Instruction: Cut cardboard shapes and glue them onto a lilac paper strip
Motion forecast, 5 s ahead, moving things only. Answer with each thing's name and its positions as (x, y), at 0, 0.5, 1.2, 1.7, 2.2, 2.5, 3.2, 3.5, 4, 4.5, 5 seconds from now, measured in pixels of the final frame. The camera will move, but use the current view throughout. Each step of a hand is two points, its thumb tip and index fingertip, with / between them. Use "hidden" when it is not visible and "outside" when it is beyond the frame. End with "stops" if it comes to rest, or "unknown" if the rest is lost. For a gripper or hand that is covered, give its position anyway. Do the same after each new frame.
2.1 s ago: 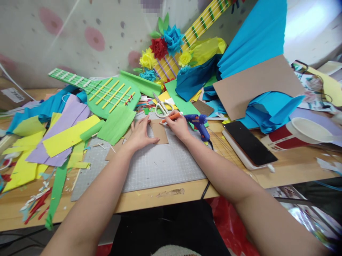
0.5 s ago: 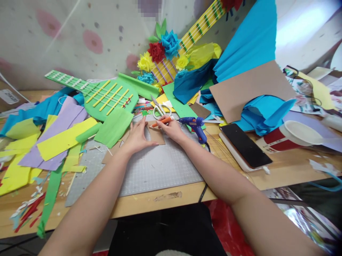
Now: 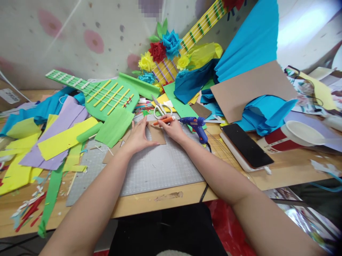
right hand: (158, 121)/(160, 122) (158, 121)/(160, 122) (159, 121)/(160, 122) (159, 120)/(161, 122) (160, 120)/(162, 121) (162, 119)/(163, 121) (164, 118)/(166, 120) (163, 117)/(165, 119) (165, 114)/(165, 118) (161, 117)/(162, 120) (162, 118)/(163, 121)

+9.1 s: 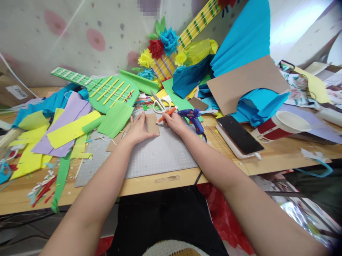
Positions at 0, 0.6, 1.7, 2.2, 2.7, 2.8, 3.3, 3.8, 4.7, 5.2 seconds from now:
orange pen: (167, 114) (167, 115) (166, 116) (166, 116) (166, 117) (166, 117) (165, 118) (163, 120) (161, 121) (159, 123)
left hand: (159, 135)/(146, 110) (159, 135)/(146, 110) (159, 136)/(146, 110) (159, 136)/(146, 110) (159, 136)/(146, 111) (159, 136)/(147, 111) (159, 136)/(147, 111) (159, 135)/(147, 111) (147, 127)/(143, 110) (148, 127)/(144, 111)
right hand: (163, 113)/(163, 117) (163, 114)/(163, 117) (162, 116)/(162, 119) (162, 116)/(163, 119) (161, 117)/(163, 120) (161, 117)/(162, 120) (160, 118)/(162, 120) (157, 121)/(159, 123) (156, 119)/(159, 122) (155, 123)/(157, 125)

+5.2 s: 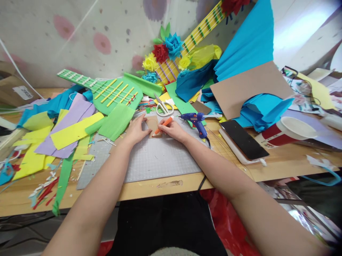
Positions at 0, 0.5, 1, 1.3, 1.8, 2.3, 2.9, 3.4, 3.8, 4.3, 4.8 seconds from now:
orange pen: (163, 126) (164, 125) (165, 125) (168, 121) (166, 124) (164, 124) (162, 125) (163, 125) (168, 121) (163, 126) (165, 124)
right hand: (158, 126)/(160, 128) (158, 125)/(161, 127) (160, 124)/(162, 127) (163, 121)/(165, 124) (160, 123)/(162, 126) (159, 125)/(160, 127) (158, 125)/(160, 127) (158, 125)/(160, 127) (164, 120)/(166, 123) (158, 126)/(160, 128) (160, 124)/(162, 126)

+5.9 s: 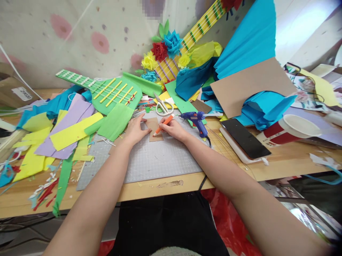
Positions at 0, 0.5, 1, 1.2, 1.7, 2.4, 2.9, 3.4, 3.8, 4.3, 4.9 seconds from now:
orange pen: (164, 124) (167, 121) (167, 121) (166, 122) (166, 121) (169, 119) (168, 119) (168, 119) (170, 116) (164, 120) (163, 120)
right hand: (159, 125)/(161, 126) (163, 121)/(165, 123) (163, 121)/(165, 123) (162, 121)/(164, 123) (162, 121)/(164, 123) (164, 119)/(166, 121) (163, 118)/(165, 121) (164, 117)/(165, 120) (164, 115)/(165, 117) (159, 118)/(161, 121) (159, 119)/(161, 122)

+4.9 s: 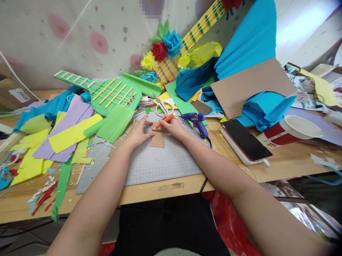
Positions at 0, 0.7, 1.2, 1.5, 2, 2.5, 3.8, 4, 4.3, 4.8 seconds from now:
orange pen: (164, 122) (167, 120) (166, 121) (165, 121) (167, 120) (169, 120) stops
right hand: (160, 120)/(162, 123) (162, 119)/(164, 121) (163, 119)/(164, 122) (162, 120)/(163, 122) (164, 119)/(165, 121) (165, 119)/(166, 121) stops

